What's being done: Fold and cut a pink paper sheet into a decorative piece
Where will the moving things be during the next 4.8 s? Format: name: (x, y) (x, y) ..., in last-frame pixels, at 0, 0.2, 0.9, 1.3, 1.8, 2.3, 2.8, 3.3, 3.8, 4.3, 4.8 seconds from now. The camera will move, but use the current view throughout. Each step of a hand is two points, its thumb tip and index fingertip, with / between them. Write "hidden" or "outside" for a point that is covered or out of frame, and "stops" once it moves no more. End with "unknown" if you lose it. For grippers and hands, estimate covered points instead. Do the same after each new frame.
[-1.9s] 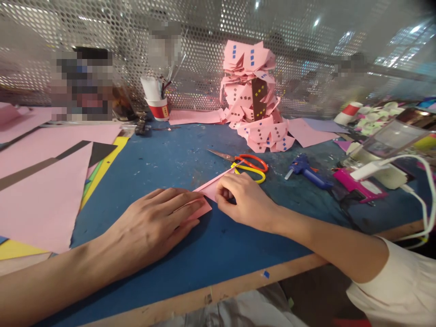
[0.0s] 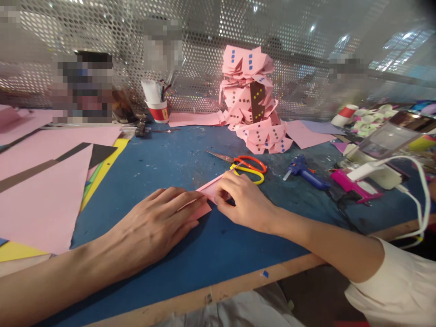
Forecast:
right hand: (220, 195)/(223, 201) (220, 196)/(222, 201) (218, 196)/(223, 202) (218, 196)/(223, 201) (218, 196)/(223, 201) (219, 196)/(223, 201) (219, 197)/(209, 198) (218, 199)/(210, 201) (221, 202)/(217, 205) (225, 206)/(218, 209) (227, 200)/(219, 204)

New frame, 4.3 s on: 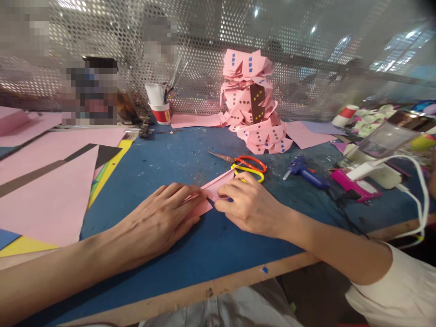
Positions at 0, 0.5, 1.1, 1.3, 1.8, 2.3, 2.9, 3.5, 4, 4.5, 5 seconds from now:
right hand: (225, 204)/(219, 207) (227, 199)/(220, 203) (221, 199)/(212, 199) (220, 198)/(209, 197) (222, 196)/(206, 195) (224, 197)/(211, 199) (229, 197)/(218, 203) (224, 197)/(213, 201) (227, 199)/(217, 206) (230, 196)/(221, 205) (232, 184)/(219, 185)

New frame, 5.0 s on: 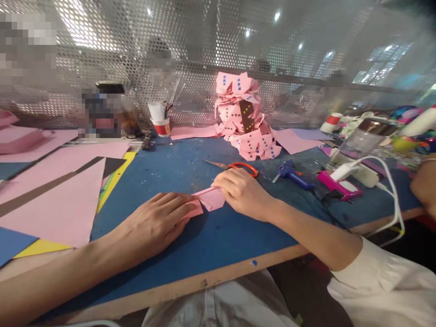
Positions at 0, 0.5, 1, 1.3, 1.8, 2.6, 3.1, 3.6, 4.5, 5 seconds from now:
folded pink paper piece: (201, 199) (201, 204) (204, 206) (204, 206) (201, 209) (205, 218) stops
left hand: (187, 218)/(201, 209) (179, 218)/(195, 210) (184, 217)/(193, 214) (189, 217)/(196, 214) (187, 214)/(195, 212) (187, 213)/(195, 214) (185, 213)/(189, 217) stops
right hand: (226, 188)/(214, 189) (218, 193)/(215, 194) (216, 199)/(213, 201) (215, 199)/(213, 201) (211, 201)/(210, 204) (203, 210)/(204, 210) (199, 213)/(200, 209) (200, 211)/(201, 210) stops

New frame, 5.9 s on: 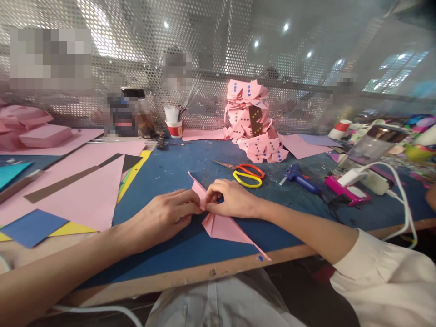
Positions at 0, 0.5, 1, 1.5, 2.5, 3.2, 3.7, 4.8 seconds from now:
left hand: (191, 211)/(201, 215) (190, 212)/(198, 217) (187, 211)/(199, 217) (187, 211)/(199, 218) (188, 211)/(199, 218) (185, 210)/(203, 214) (185, 211)/(200, 217) (191, 198)/(204, 189)
right hand: (208, 207)/(209, 204) (206, 210)/(208, 204) (210, 207)/(208, 204) (211, 206)/(207, 202) (211, 206)/(208, 203) (210, 206)/(208, 202) (206, 207)/(209, 202) (208, 199)/(207, 195)

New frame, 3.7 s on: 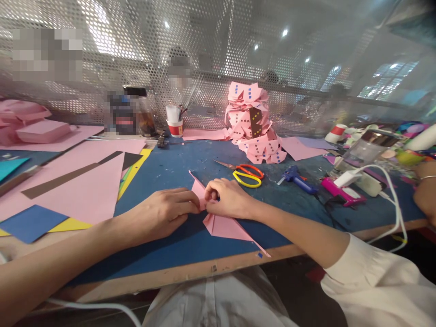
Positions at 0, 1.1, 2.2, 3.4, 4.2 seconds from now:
folded pink paper piece: (212, 215) (211, 212) (209, 212) (210, 209) (208, 180)
left hand: (186, 208)/(201, 215) (192, 197)/(204, 188) (192, 196)/(202, 192) (190, 191)/(193, 192) (186, 181)/(183, 184)
right hand: (206, 206)/(209, 201) (208, 198)/(207, 194) (207, 199)/(207, 198) (206, 200)/(208, 202) (228, 167)/(228, 165)

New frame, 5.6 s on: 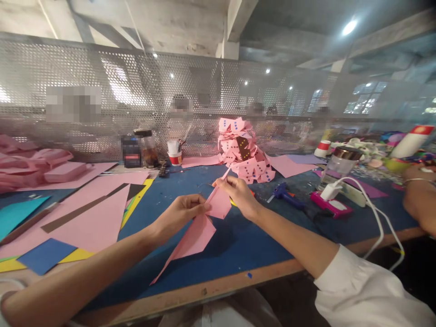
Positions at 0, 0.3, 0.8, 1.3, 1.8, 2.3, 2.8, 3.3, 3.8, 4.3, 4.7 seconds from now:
folded pink paper piece: (206, 219) (203, 227) (197, 236) (194, 240) (194, 240) (193, 240) (193, 240) (198, 237) stops
left hand: (216, 205)/(209, 214) (212, 203)/(203, 217) (211, 204)/(204, 213) (209, 203)/(204, 211) (205, 203)/(203, 212) (205, 204)/(201, 212) (204, 203)/(201, 210) (203, 202)/(203, 207) (207, 205)/(210, 208) (207, 204)/(203, 202) (208, 205)/(204, 204)
right hand: (217, 180)/(213, 187) (213, 184)/(208, 194) (210, 188)/(204, 196) (204, 197)/(205, 201) (202, 201)/(204, 203) (202, 202)/(204, 203) (205, 203)/(201, 205) (206, 205)/(199, 202) (207, 199)/(208, 203) stops

